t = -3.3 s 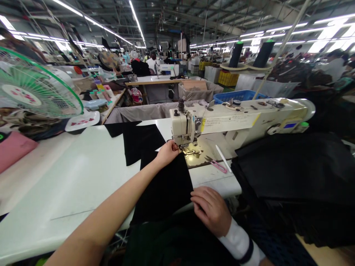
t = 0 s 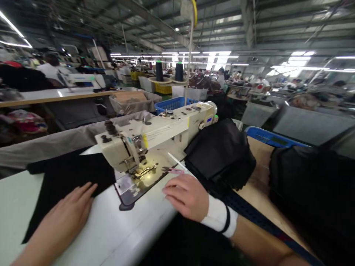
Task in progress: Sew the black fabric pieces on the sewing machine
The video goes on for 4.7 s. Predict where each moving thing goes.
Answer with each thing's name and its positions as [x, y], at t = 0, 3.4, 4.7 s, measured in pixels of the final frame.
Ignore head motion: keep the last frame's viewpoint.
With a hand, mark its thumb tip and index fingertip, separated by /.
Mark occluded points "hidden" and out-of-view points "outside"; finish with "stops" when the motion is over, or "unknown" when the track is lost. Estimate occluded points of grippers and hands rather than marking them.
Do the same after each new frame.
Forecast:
right hand: [167, 197]/[162, 194] outside [150, 204]/[151, 189]

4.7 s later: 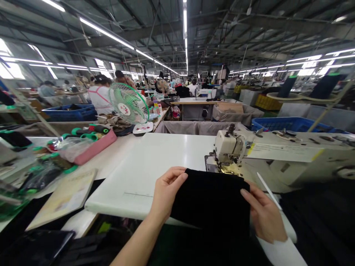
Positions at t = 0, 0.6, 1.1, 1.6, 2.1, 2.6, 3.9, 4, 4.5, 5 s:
black fabric piece: [211, 201] [212, 202] [210, 203] [201, 205] [203, 204] [193, 199] [202, 194] [196, 183] [199, 170] [197, 156]
left hand: [187, 174]/[187, 176] [185, 174]/[183, 174] [183, 173]/[179, 175] [182, 175]/[173, 172] [185, 174]/[176, 172] [214, 166]/[214, 165] [218, 168]/[218, 165] [223, 189]/[225, 188] [223, 193]/[226, 188] [220, 173]/[222, 171]
right hand: [242, 189]/[241, 181] [246, 189]/[248, 186] [246, 191]/[248, 187] [246, 185]/[245, 186] [247, 185]/[250, 185] [230, 232]/[226, 235] [241, 221]/[232, 216] [241, 220]/[232, 213] [230, 191]/[224, 189] [225, 175]/[221, 173]

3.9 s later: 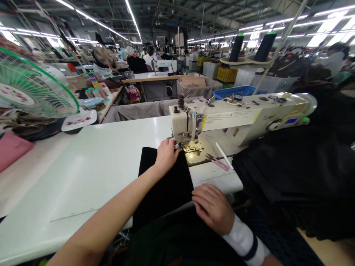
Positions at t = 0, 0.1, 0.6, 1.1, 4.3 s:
black fabric piece: [165, 185] [157, 176] [160, 160] [157, 144] [144, 144]
left hand: [178, 152]/[178, 150] [184, 174]/[185, 173] [183, 178]/[187, 171] [180, 157]/[182, 154] [133, 254]/[144, 241]
right hand: [199, 203]/[191, 201] [199, 201]/[190, 198] [190, 174]/[184, 173] [186, 158]/[183, 156] [227, 227]/[218, 231]

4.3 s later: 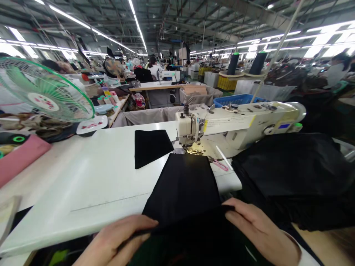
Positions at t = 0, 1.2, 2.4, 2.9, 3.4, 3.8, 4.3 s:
black fabric piece: [185, 198] [179, 186] [180, 190] [175, 191] [178, 192] [159, 181] [167, 194]
left hand: [148, 229]/[155, 221] [160, 172]/[162, 167] [146, 169]/[144, 170] [147, 166]/[137, 168] [150, 168]/[134, 176] [148, 146]/[133, 149] [183, 158]/[182, 158]
right hand: [224, 209]/[218, 215] [201, 166]/[202, 165] [214, 170]/[214, 166] [210, 168]/[210, 168] [210, 165]/[212, 168] [199, 188]/[200, 183] [199, 206]/[193, 206]

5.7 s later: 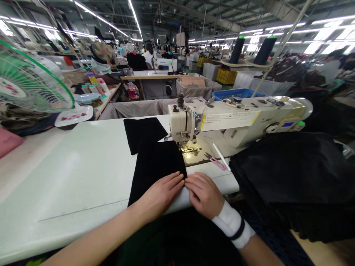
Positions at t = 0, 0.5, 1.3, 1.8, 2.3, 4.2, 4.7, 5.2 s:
black fabric piece: [158, 168] [155, 150] [151, 147] [152, 157] [151, 155] [144, 138] stops
black fabric piece: hidden hidden hidden hidden hidden [246, 206] [196, 207] [169, 208]
left hand: [176, 194]/[187, 185] [177, 165]/[181, 164] [168, 156]/[169, 147] [151, 146]/[146, 137] [177, 177]/[180, 163] [194, 167]/[194, 154] unknown
right hand: [192, 190]/[182, 186] [186, 164]/[181, 164] [185, 170]/[181, 171] [176, 172]/[173, 164] [184, 177]/[182, 179] [301, 144]/[276, 145] unknown

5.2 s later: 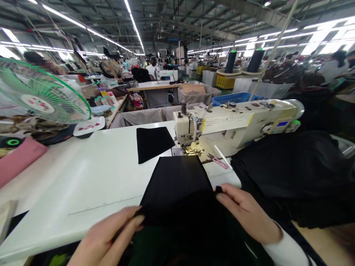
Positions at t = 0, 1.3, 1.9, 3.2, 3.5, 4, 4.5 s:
black fabric piece: [179, 196] [176, 185] [178, 186] [165, 181] [162, 193] [171, 191] [169, 185]
left hand: [148, 206]/[147, 211] [147, 166]/[148, 167] [145, 165]/[144, 166] [142, 153]/[129, 156] [174, 151]/[172, 148] [181, 156]/[180, 155] [182, 150]/[180, 149]
right hand: [217, 192]/[218, 203] [206, 165]/[206, 160] [209, 166]/[213, 163] [204, 176]/[207, 167] [194, 209]/[190, 210] [203, 201]/[196, 202] [200, 194]/[193, 194]

